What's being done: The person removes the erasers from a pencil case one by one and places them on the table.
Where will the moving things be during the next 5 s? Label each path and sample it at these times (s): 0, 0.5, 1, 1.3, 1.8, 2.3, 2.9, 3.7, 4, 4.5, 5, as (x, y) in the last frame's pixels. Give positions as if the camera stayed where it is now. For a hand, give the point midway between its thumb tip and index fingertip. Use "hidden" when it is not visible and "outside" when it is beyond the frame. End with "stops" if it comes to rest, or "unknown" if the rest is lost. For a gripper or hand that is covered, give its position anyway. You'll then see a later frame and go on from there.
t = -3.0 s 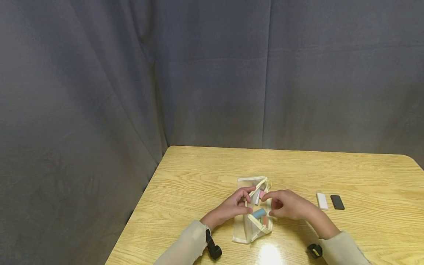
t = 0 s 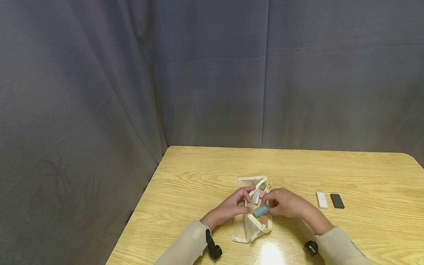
blue eraser: (260, 211) (263, 208) (268, 205) (272, 203) (279, 201) (288, 197) (304, 193) (329, 193) (336, 193) (345, 194) (352, 194)
right hand: (263, 206) (265, 203) (271, 199) (274, 198) (281, 196) (289, 194) (304, 190) (327, 191) (334, 191) (343, 190) (350, 190)

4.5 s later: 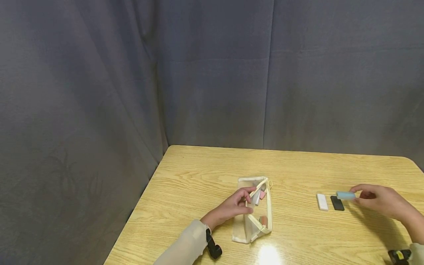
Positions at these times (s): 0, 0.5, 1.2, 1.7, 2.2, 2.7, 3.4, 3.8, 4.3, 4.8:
blue eraser: (346, 196) (352, 197) stops
right hand: (344, 192) (350, 193) (352, 194) (351, 194) (350, 192) (338, 187) (321, 190) (310, 191) (300, 193) (291, 196)

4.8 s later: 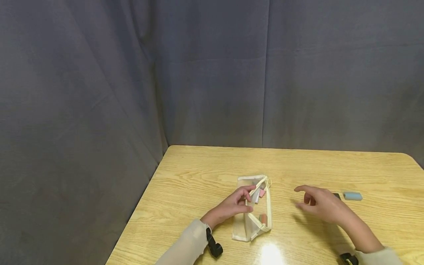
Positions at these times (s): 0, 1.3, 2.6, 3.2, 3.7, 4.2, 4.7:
right hand: (290, 194) (269, 206) (262, 216) (261, 217) (262, 217) (267, 217) (272, 216)

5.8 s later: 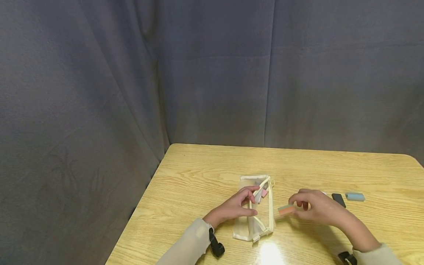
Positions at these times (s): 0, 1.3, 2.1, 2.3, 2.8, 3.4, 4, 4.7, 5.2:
orange eraser: (287, 210) (315, 205) (339, 204) (345, 204) (357, 205) (361, 206) stops
right hand: (288, 205) (315, 203) (338, 202) (343, 202) (355, 202) (359, 203) stops

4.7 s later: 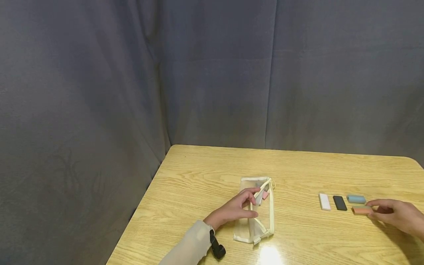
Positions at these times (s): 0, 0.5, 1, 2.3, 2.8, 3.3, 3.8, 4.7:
right hand: (360, 205) (360, 205) (359, 206) (342, 193) (318, 190) (295, 190) (278, 192) (263, 195)

